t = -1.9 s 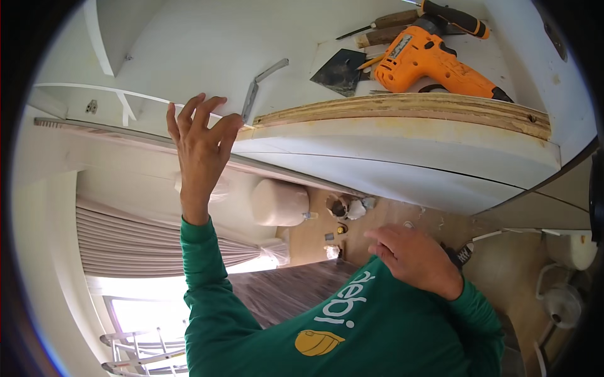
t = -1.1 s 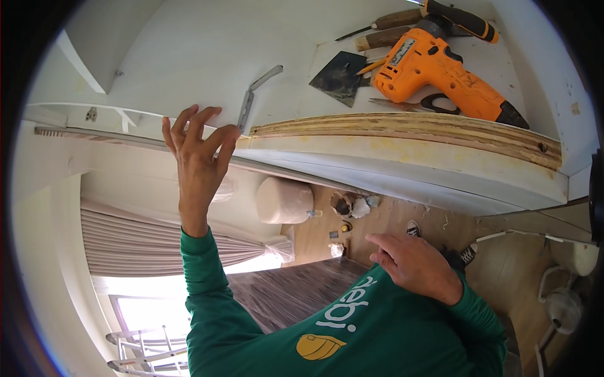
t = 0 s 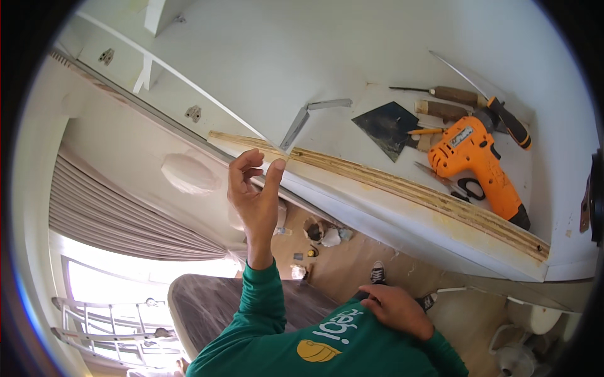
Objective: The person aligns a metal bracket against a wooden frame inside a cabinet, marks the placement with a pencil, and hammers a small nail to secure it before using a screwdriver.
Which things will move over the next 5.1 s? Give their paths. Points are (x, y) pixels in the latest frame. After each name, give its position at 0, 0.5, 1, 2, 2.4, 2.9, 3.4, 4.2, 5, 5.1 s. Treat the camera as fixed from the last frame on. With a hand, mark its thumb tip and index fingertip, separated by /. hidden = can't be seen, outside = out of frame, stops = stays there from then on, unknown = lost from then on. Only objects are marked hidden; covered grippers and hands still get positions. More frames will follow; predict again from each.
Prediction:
orange and black screwdriver: (492, 102) (492, 102) (492, 102) (488, 80) (386, 141) (389, 156) (372, 140) (374, 134) (378, 117) (378, 116)
left hand: (280, 162)/(257, 152) (281, 152)/(267, 148) (277, 148)/(269, 149) (294, 151)/(291, 139) (281, 152)/(275, 145) (292, 142)/(286, 136) (281, 147)/(279, 140) (277, 153)/(238, 127) (286, 152)/(280, 143) (285, 151)/(280, 142)
right hand: (365, 304)/(364, 290) (370, 299)/(367, 285) (368, 303)/(365, 288) (508, 96)/(499, 80) (400, 148)/(426, 144) (430, 164)/(449, 182) (399, 151)/(414, 162) (403, 144)/(414, 147) (406, 124)/(393, 99) (400, 125)/(391, 100)

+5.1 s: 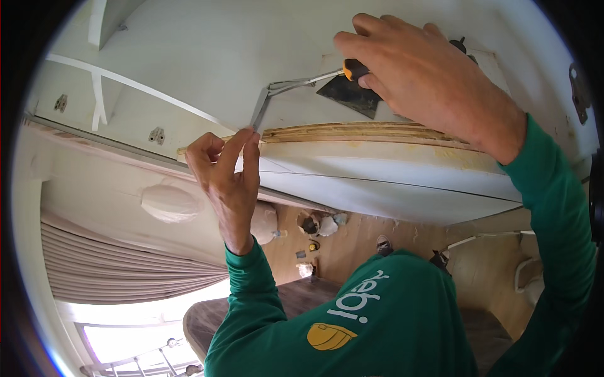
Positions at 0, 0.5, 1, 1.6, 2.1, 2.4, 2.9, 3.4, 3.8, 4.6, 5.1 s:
hinged gray metal bracket: (268, 88) (270, 88) (269, 88) (271, 87) (282, 77) (263, 104) (253, 116) (253, 113) (254, 114) (250, 125) (252, 125)
orange and black screwdriver: (343, 71) (338, 74) (322, 72) (386, 37) hidden hidden hidden hidden hidden (405, 49) (405, 49)
left hand: (256, 140)/(248, 131) (252, 136)/(249, 130) (253, 134)/(249, 132) (247, 135)/(245, 126) (260, 123)/(258, 115) (252, 131)/(237, 131) (251, 134)/(236, 135) (251, 132)/(236, 134) (249, 133)/(236, 136) (247, 133)/(236, 141) (243, 141)/(235, 144)
right hand: (369, 74)/(352, 51) (356, 82)/(369, 74) (379, 92)/(388, 73) (439, 51)/(443, 45) (354, 50)/(354, 46) (283, 109)/(274, 106) (256, 101)/(259, 97) (259, 103)/(268, 99) (264, 104)/(258, 101) (256, 110)/(261, 107) (246, 114)/(250, 109)

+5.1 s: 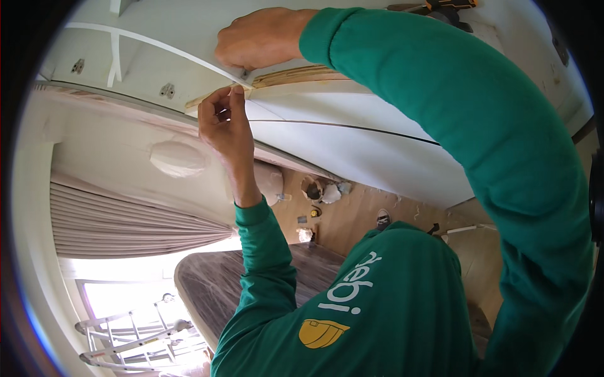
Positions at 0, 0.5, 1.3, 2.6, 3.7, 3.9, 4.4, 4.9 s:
hinged gray metal bracket: (245, 74) (246, 74) (267, 39) (263, 42) (263, 43) (264, 42) (263, 43) (263, 47)
left hand: (238, 88)/(232, 91) (244, 81)/(238, 86) (242, 80)/(241, 73) (249, 54)/(241, 47) (246, 57)/(241, 48) (247, 56)/(241, 47) (247, 55)/(241, 48) (249, 54)/(252, 48)
right hand: (239, 62)/(243, 58) (245, 60)/(245, 58) (397, 245)/(396, 239) (372, 241)/(368, 242) (368, 242)/(364, 243) (368, 242)/(364, 242) (368, 242)/(364, 242) (385, 229)/(383, 229)

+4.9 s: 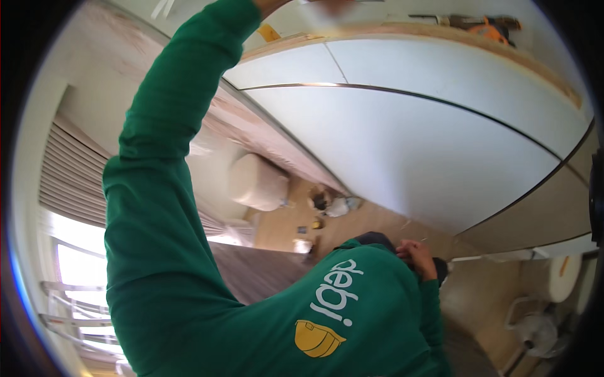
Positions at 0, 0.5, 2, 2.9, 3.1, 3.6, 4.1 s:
hinged gray metal bracket: (350, 4) (353, 6) (358, 0) outside stops
left hand: (333, 8)/(335, 5) (332, 8)/outside (332, 2)/(327, 5) outside (311, 11)/(303, 13) (320, 194)/(315, 189) (304, 34)/(294, 24)
right hand: (405, 241)/(400, 242) (438, 234)/(436, 234) (430, 252)/(425, 253) (443, 265)/(436, 268) (451, 261)/(445, 264) (455, 265)/(450, 269) (450, 263)/(444, 266)

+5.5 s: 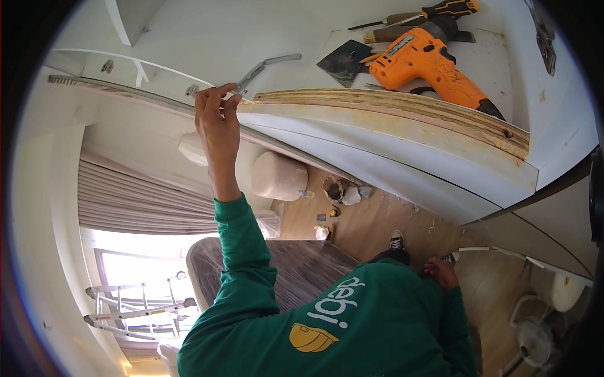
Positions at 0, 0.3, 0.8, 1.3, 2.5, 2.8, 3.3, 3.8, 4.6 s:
hinged gray metal bracket: (265, 62) (262, 61) (262, 61) (262, 59) (261, 59) (262, 59) (262, 59) (280, 58) (294, 54)
left hand: (240, 94)/(236, 86) (241, 95)/(240, 90) (243, 97)/(242, 93) (244, 98)/(243, 94) (244, 96)/(231, 100) (244, 94)/(232, 97) (245, 97)/(233, 98) (245, 103)/(235, 104) (384, 268)/(399, 281)
right hand: (434, 258)/(429, 260) (434, 258)/(430, 260) (434, 256)/(430, 259) (433, 257)/(429, 259) (435, 257)/(431, 260) (436, 257)/(432, 260) (436, 259)/(431, 262) (438, 266)/(435, 269) (430, 310)/(429, 310)

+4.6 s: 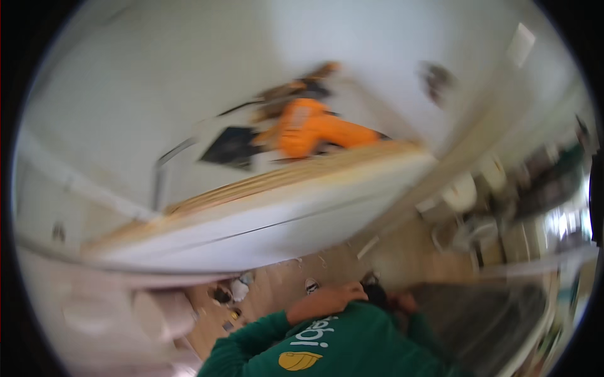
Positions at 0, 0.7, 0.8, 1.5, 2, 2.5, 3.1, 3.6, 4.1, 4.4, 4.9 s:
left hand: (349, 303)/(368, 299) (460, 258)/(462, 253) (473, 248)/(473, 244) (545, 267)/(543, 274) (528, 315)/(526, 319) (522, 304)/(517, 309) (525, 341)/(522, 343) (515, 369)/(513, 371) outside outside outside
right hand: (393, 305)/(392, 307) (515, 249)/(516, 255) (535, 244)/(536, 251) (535, 309)/(527, 316) (524, 328)/(520, 338) (523, 336)/(516, 345) (535, 352)/(531, 355) outside outside outside outside

